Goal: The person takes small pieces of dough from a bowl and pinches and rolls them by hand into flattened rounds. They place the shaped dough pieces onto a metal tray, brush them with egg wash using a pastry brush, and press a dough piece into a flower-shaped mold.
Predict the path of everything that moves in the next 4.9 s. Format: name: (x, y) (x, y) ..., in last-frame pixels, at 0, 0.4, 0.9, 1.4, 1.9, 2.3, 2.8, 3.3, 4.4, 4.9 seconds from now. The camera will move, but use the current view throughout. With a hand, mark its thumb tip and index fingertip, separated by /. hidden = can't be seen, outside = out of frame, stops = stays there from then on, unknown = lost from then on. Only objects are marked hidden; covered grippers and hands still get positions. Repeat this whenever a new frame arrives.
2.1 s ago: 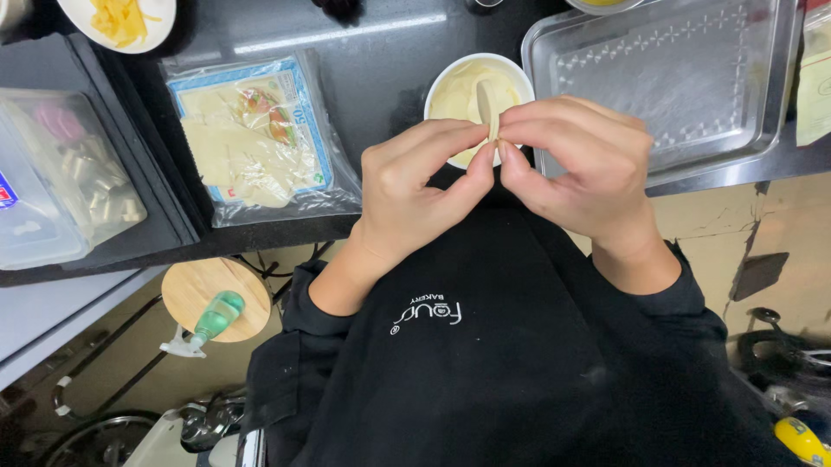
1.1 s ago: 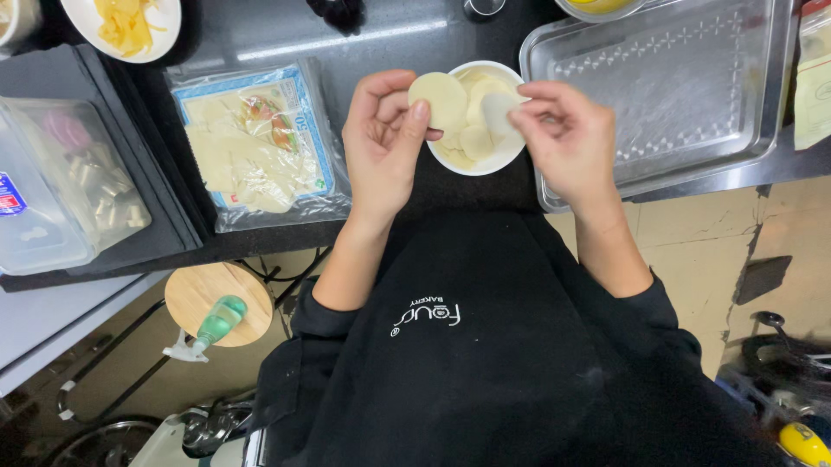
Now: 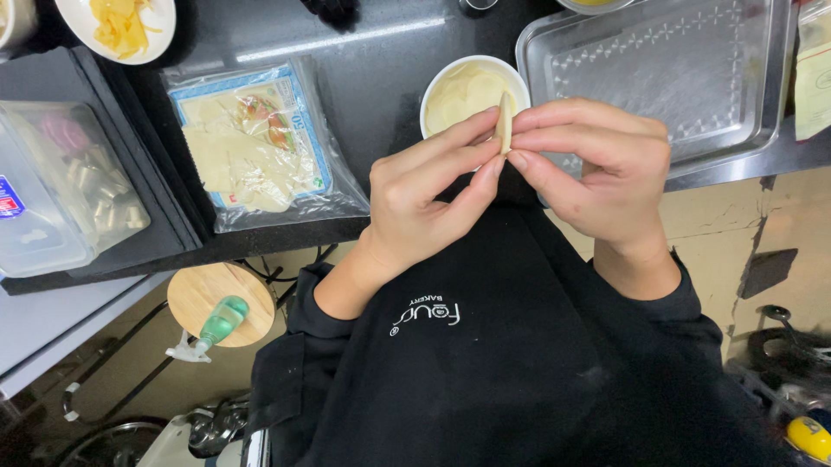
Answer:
stack of round dough wrappers: (505, 125) (504, 142) (503, 150) (489, 155) (449, 128) (523, 141) (514, 139) (508, 142) (511, 147) (515, 155)
left hand: (497, 158)/(497, 136) (493, 176)/(492, 159) (494, 180)/(493, 165) (474, 167)/(474, 156) (431, 141)/(430, 133) (508, 170)/(515, 157) (505, 173)/(505, 158) (500, 178)/(496, 163) (507, 184)/(506, 171) (514, 191)/(512, 177)
right hand: (515, 149)/(520, 133) (514, 166)/(516, 155) (515, 172)/(518, 155) (515, 156)/(518, 154) (521, 143)/(526, 132) (524, 165)/(532, 155) (521, 162)/(524, 154) (514, 167)/(518, 156) (526, 173)/(528, 160) (525, 179)/(530, 166)

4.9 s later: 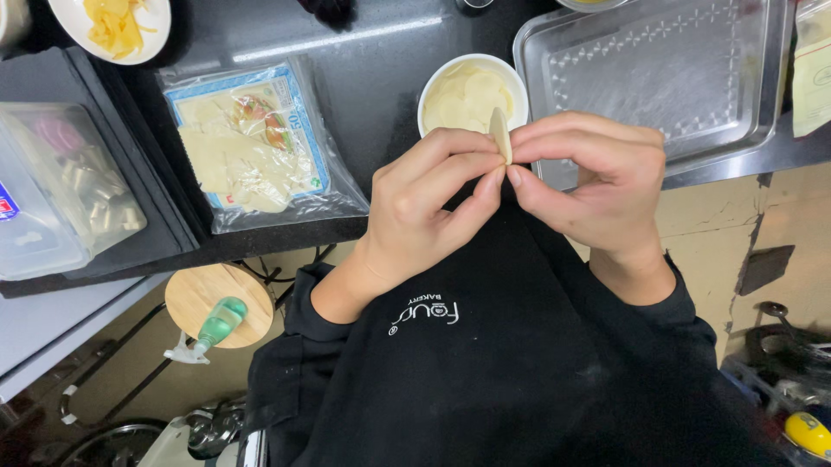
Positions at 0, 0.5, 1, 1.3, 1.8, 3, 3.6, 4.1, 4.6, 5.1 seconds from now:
stack of round dough wrappers: (500, 135) (501, 140) (502, 145) (501, 144) (499, 148) (494, 157) (496, 125) (468, 86) (509, 107) (488, 129)
thin round dough wrapper: hidden hidden hidden hidden hidden hidden (513, 120) (510, 93) hidden hidden
left hand: (500, 174)/(497, 158) (497, 177)/(494, 162) (500, 178)/(495, 165) (495, 178)/(493, 164) (490, 173)/(493, 165) (488, 189)/(484, 177) (485, 136)/(485, 124) (456, 94)/(455, 74) (502, 148)/(506, 123) (491, 157)/(492, 146)
right hand: (512, 163)/(516, 147) (516, 167)/(517, 152) (517, 170)/(516, 157) (512, 177)/(516, 160) (512, 171)/(514, 160) (503, 183)/(508, 171) (523, 139)/(529, 115) (522, 86)/(527, 73) (526, 128)/(529, 117) (515, 147)/(513, 137)

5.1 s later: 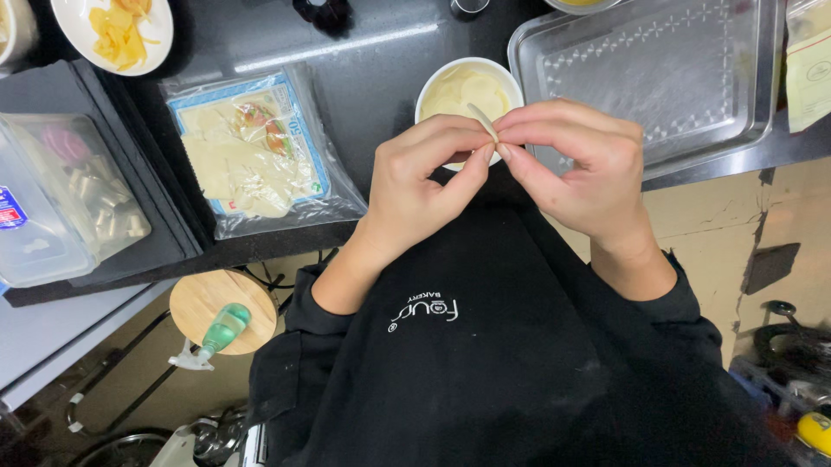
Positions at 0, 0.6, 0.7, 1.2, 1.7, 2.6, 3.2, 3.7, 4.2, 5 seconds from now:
stack of round dough wrappers: (483, 125) (487, 136) (486, 137) (487, 141) (489, 142) (487, 138) (484, 123) (503, 130) (452, 135) (465, 106)
left hand: (486, 149)/(486, 139) (489, 163)/(492, 153) (489, 165)/(492, 153) (489, 169)/(491, 158) (492, 171)/(494, 160) (488, 162)/(486, 154) (493, 143)/(489, 136) (505, 151)/(499, 143) (446, 137)/(444, 142) (464, 131)/(469, 117)
right hand: (507, 141)/(505, 131) (506, 158)/(508, 144) (507, 158)/(508, 145) (507, 161)/(508, 151) (507, 164)/(509, 152) (502, 158)/(504, 140) (496, 146)/(504, 126) (517, 125)/(518, 117) (541, 62)/(512, 72) (482, 122)/(484, 111)

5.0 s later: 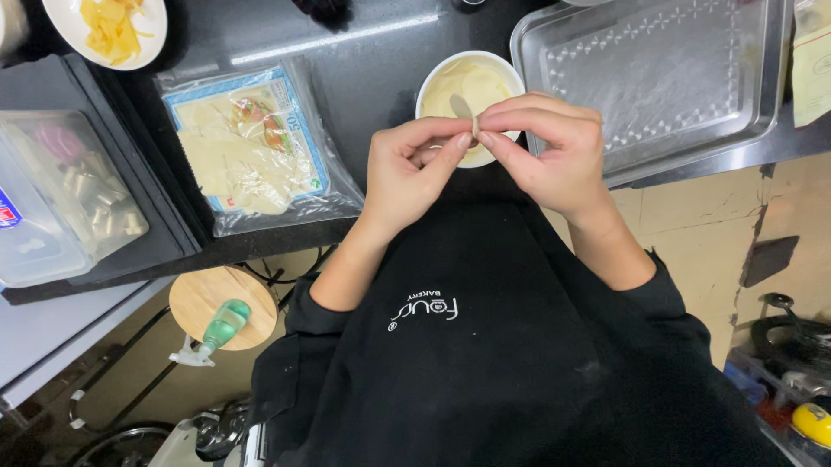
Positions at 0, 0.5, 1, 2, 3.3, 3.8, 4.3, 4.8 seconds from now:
stack of round dough wrappers: (465, 115) (468, 135) (465, 135) (470, 138) (471, 161) (470, 173) (468, 178) (475, 196)
left hand: (464, 141)/(470, 126) (475, 156)/(478, 142) (471, 157)/(474, 146) (477, 164)/(479, 153) (485, 185)/(476, 175) (484, 198)/(476, 187) (480, 204)/(475, 193) (488, 221)/(482, 212)
right hand: (483, 133)/(485, 122) (493, 148)/(494, 139) (487, 149)/(492, 144) (496, 156)/(496, 145) (495, 174)/(496, 167) (495, 183)/(495, 176) (498, 188)/(494, 182) (502, 207)/(503, 199)

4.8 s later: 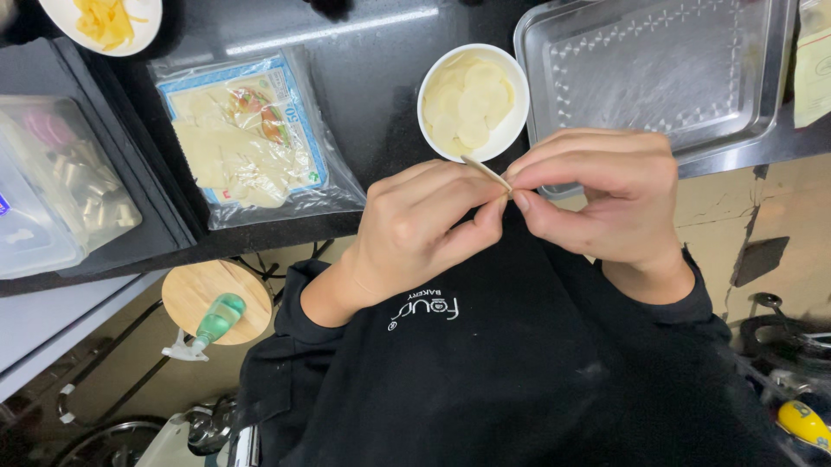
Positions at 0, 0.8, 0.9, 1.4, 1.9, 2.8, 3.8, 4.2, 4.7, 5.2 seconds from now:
stack of round dough wrappers: (488, 173) (484, 171) (484, 167) (459, 160) (459, 157) (458, 123) (509, 85) (450, 77) hidden hidden
white bowl of dough rounds: (473, 102) (473, 102) (473, 102) (473, 102) (473, 102) (473, 102) (473, 102) (473, 102) (473, 102) (486, 82)
thin round dough wrapper: hidden hidden hidden hidden hidden hidden hidden (544, 63) (604, 93) hidden
left hand: (503, 201)/(497, 190) (489, 203)/(487, 187) (487, 201)/(486, 185) (477, 193)/(466, 181) (469, 194)/(458, 182) (462, 154)/(453, 143) (514, 109)/(510, 65) (433, 64)/(451, 57) (495, 107)/(483, 83) (464, 62)/(462, 26)
right hand: (519, 187)/(520, 176) (518, 187)/(518, 174) (514, 180)/(516, 173) (495, 178)/(493, 164) (489, 172)/(493, 166) (483, 140)/(485, 127) (513, 97)/(525, 93) (575, 55)/(564, 54) (607, 93)/(600, 87) (581, 71)/(593, 43)

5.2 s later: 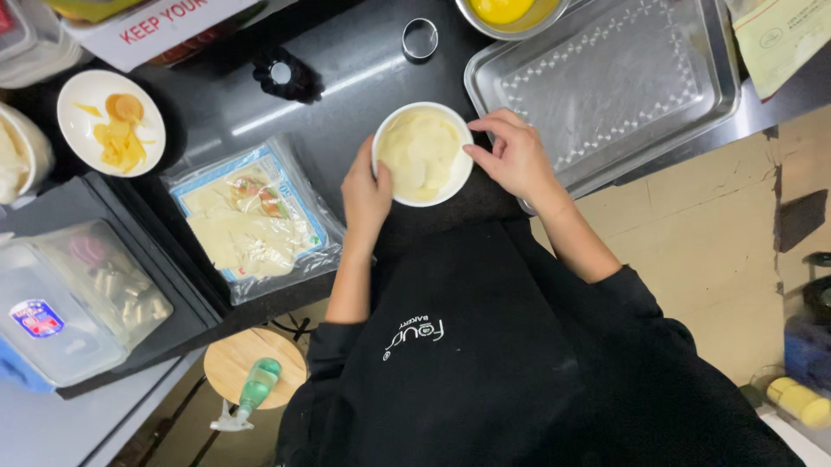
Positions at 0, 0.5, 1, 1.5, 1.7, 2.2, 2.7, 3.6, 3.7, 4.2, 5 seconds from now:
white bowl of dough rounds: (422, 154) (369, 168) (360, 144) stops
dark flower-shaped mold: (287, 77) (287, 77) (287, 77) (287, 77) (287, 77) hidden hidden hidden hidden hidden (267, 80)
left hand: (380, 163)/(373, 135) (367, 216)/(361, 207) (385, 240)/(346, 227) (382, 389)/(374, 381) outside outside outside outside outside (269, 421)/(254, 404) (288, 349)/(260, 341)
right hand: (472, 153)/(475, 131) (566, 160)/(582, 137) (482, 203)/(484, 162) (444, 216)/(429, 193) (361, 305)/(336, 301) outside (245, 445)/(226, 419) (349, 402)/(361, 384) (384, 407)/(396, 397) (397, 316)/(403, 304) (250, 148)/(227, 117)

